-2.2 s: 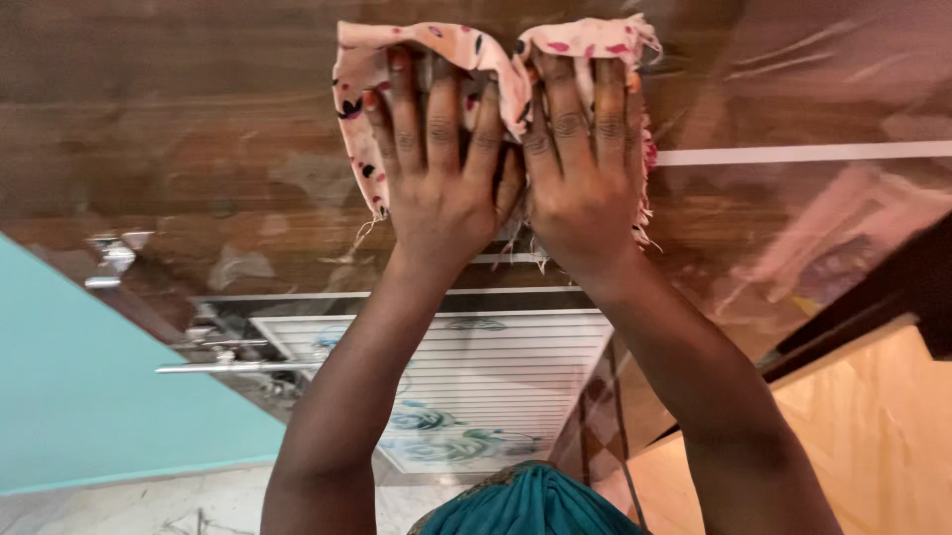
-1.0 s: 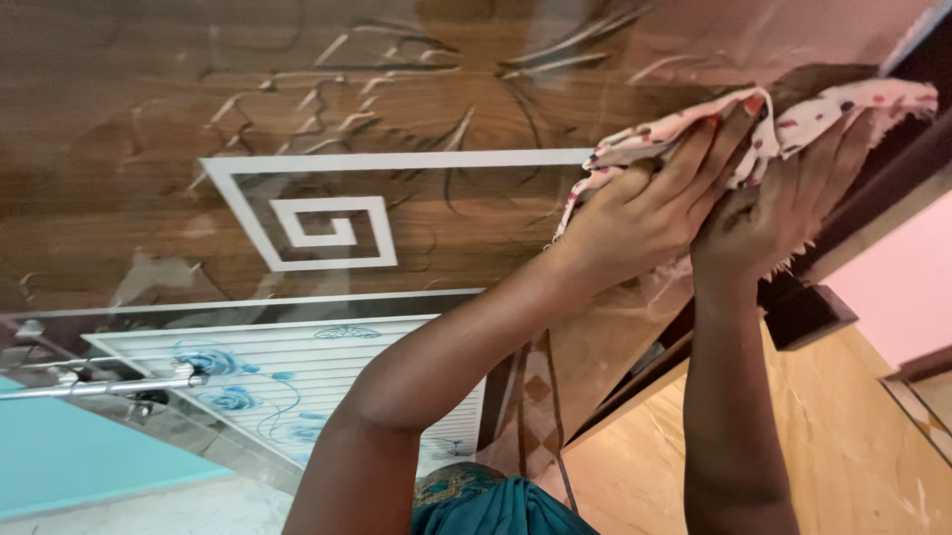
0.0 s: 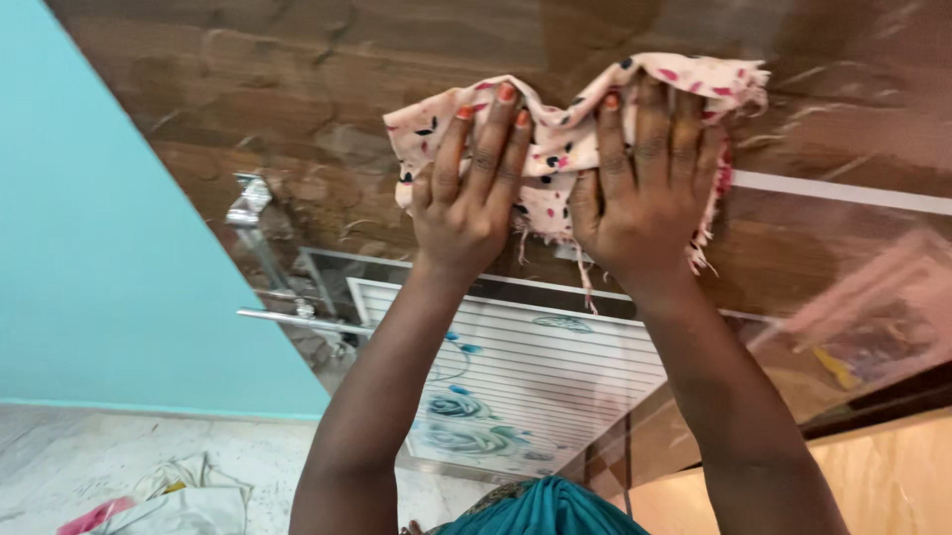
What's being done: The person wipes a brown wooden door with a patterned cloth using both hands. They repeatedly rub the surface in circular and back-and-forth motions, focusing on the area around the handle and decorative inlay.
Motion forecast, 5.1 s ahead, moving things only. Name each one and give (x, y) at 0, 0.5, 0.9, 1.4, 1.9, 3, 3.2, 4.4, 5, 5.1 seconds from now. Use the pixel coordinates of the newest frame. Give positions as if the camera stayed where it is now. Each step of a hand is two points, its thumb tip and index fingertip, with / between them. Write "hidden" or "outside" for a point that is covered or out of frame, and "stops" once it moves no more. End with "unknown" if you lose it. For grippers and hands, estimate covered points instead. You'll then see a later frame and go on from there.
pink patterned cloth: (565, 153) (365, 120) (266, 120) (267, 120) (423, 104) outside outside outside outside outside
left hand: (511, 158)/(518, 111) (319, 120)/(316, 79) (225, 126)/(222, 95) (246, 131)/(229, 84) (395, 131)/(400, 66) (913, 202)/outside outside (934, 205)/outside outside outside
right hand: (593, 164)/(611, 98) (406, 141)/(399, 66) (290, 138)/(281, 65) (299, 129)/(279, 64) (468, 122)/(471, 64) outside outside outside outside outside

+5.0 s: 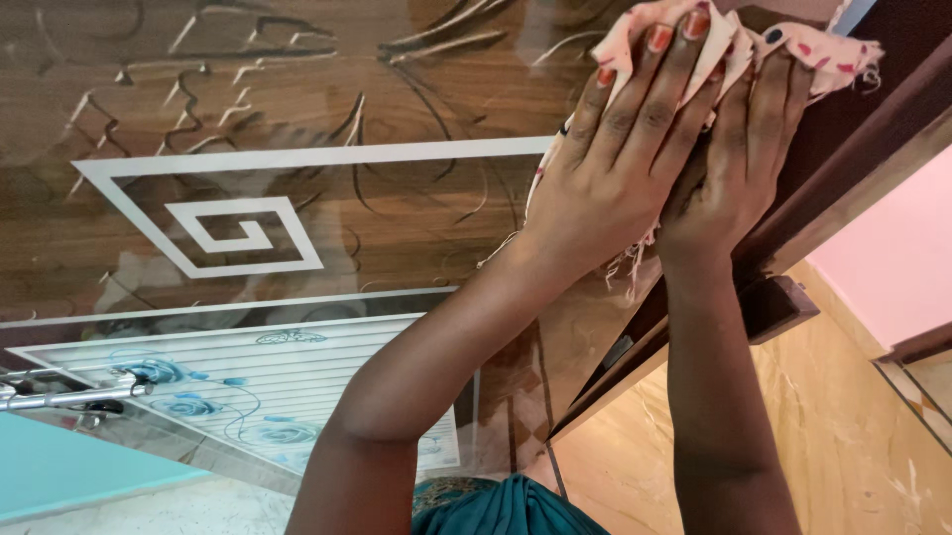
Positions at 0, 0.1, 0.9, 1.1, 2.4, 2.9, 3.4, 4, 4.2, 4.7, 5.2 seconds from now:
pink patterned cloth: (711, 89) (713, 97) (603, 276) (591, 280) (14, 226) outside outside (222, 234) (312, 231) (531, 231) (641, 241)
left hand: (663, 138)/(696, 66) (663, 155)/(692, 83) (582, 308)/(595, 274) (570, 315)/(579, 285) (36, 279)/outside outside (27, 306)/outside (220, 267)/(193, 219) (301, 264)/(281, 212) (504, 271)/(512, 216) (614, 280)/(627, 237)
right hand: (703, 109)/(738, 71) (694, 122)/(727, 92) (587, 289)/(613, 269) (585, 298)/(612, 271) (41, 283)/(4, 208) outside (20, 341)/outside (244, 274)/(242, 223) (331, 269)/(344, 222) (536, 256)/(578, 217) (639, 260)/(685, 227)

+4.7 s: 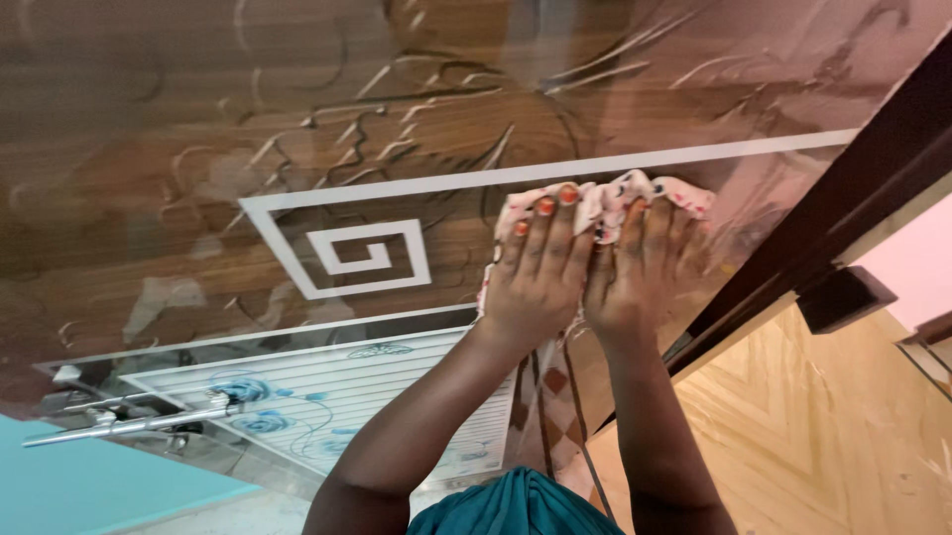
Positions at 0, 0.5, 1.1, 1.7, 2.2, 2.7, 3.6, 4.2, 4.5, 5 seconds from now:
pink patterned cloth: (598, 220) (690, 219) (651, 288) (602, 293) (483, 288) (317, 305) (222, 345) (254, 339) (351, 320) (516, 298)
left hand: (578, 258)/(581, 209) (671, 256)/(679, 217) (631, 322)/(643, 292) (576, 325)/(579, 297) (456, 320)/(458, 289) (285, 331)/(283, 307) (208, 394)/(180, 367) (271, 373)/(247, 346) (362, 355)/(349, 328) (506, 342)/(507, 312)
right hand: (603, 242)/(638, 203) (689, 236)/(727, 203) (652, 303)/(674, 277) (585, 312)/(632, 279) (478, 301)/(529, 256) (322, 318)/(337, 263) (212, 388)/(170, 357) (262, 367)/(242, 343) (360, 345)/(353, 323) (516, 322)/(526, 291)

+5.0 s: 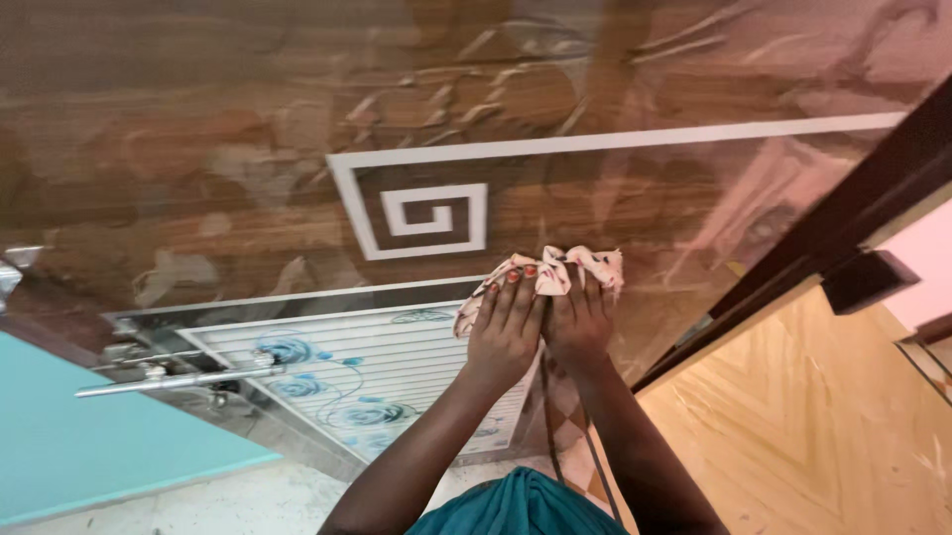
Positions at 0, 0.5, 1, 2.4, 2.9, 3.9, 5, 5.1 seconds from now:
pink patterned cloth: (547, 276) (673, 262) (659, 304) (487, 300) (301, 325) (248, 336) (350, 366) (335, 370)
left hand: (536, 319)/(538, 289) (645, 303)/(656, 274) (637, 336)/(649, 313) (469, 329)/(470, 304) (302, 347)/(296, 321) (258, 360)/(231, 341) (349, 397)/(339, 373) (332, 401)/(318, 377)
right hand: (546, 300)/(558, 270) (667, 274)/(681, 250) (659, 309)/(672, 293) (497, 308)/(498, 289) (315, 333)/(302, 316) (260, 372)/(239, 345) (357, 396)/(342, 376) (335, 400)/(320, 379)

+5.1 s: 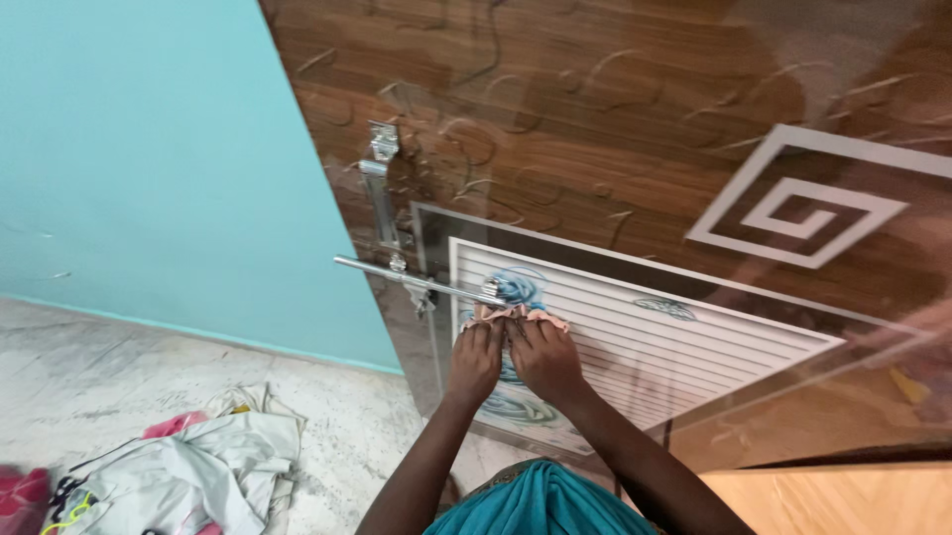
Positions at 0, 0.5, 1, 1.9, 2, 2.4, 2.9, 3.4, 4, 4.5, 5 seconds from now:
pink patterned cloth: (518, 317) (474, 303) (545, 314) (757, 333) (759, 337) (725, 334) (668, 346) (793, 321) (949, 355) (807, 394) (766, 410)
left hand: (498, 342)/(498, 317) (467, 330)/(459, 301) (534, 341)/(528, 310) (691, 344)/(701, 301) (687, 340)/(698, 304) (660, 325)/(672, 293) (645, 313)/(657, 285) (684, 312)/(701, 292) (717, 296)/(727, 258) (708, 294)/(715, 256) (710, 289)/(717, 251)
right hand: (513, 342)/(509, 319) (476, 331)/(466, 305) (541, 338)/(539, 310) (748, 337)/(805, 324) (727, 330)/(797, 314) (654, 318)/(723, 303) (608, 330)/(615, 318) (744, 309)/(801, 290) outside (805, 381)/(855, 381) (757, 400)/(799, 381)

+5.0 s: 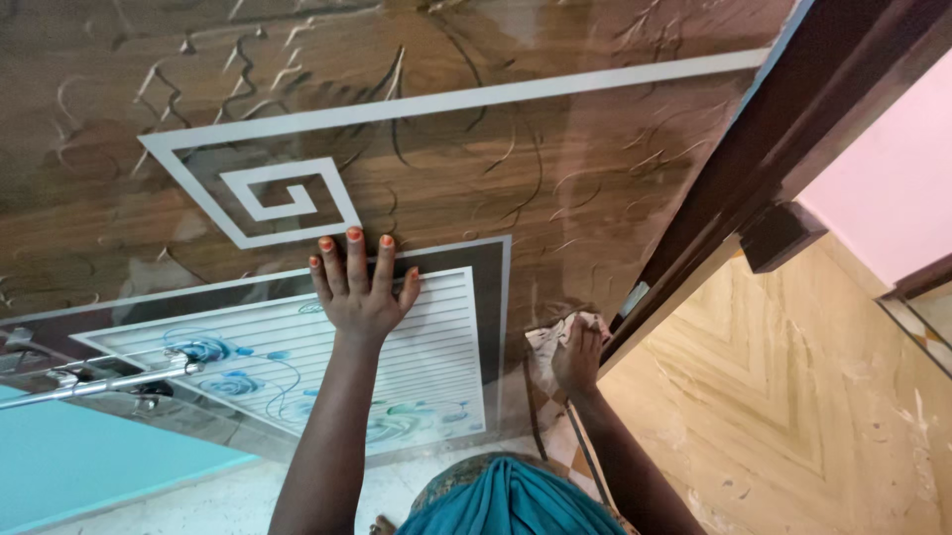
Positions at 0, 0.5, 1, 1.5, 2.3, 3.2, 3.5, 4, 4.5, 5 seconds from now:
pink patterned cloth: (565, 342) (649, 226) (581, 270) (506, 354) (546, 200) (475, 358) (451, 329) (372, 212) (280, 278) (343, 364)
left hand: (415, 269)/(388, 234) (406, 268)/(378, 232) (406, 274)/(379, 237) (401, 272)/(378, 236) (394, 274)/(376, 237) (349, 270)/(319, 235) (347, 281)/(333, 247) (274, 330)/(290, 296) (94, 381)/(90, 358) (122, 388)/(115, 365)
right hand: (559, 335)/(579, 305) (641, 219)/(662, 183) (537, 268)/(532, 244) (477, 370)/(455, 353) (512, 197)/(528, 152) (435, 375)/(414, 358) (420, 347)/(398, 329) (338, 226)/(334, 180) (254, 294)/(238, 261) (321, 371)/(293, 357)

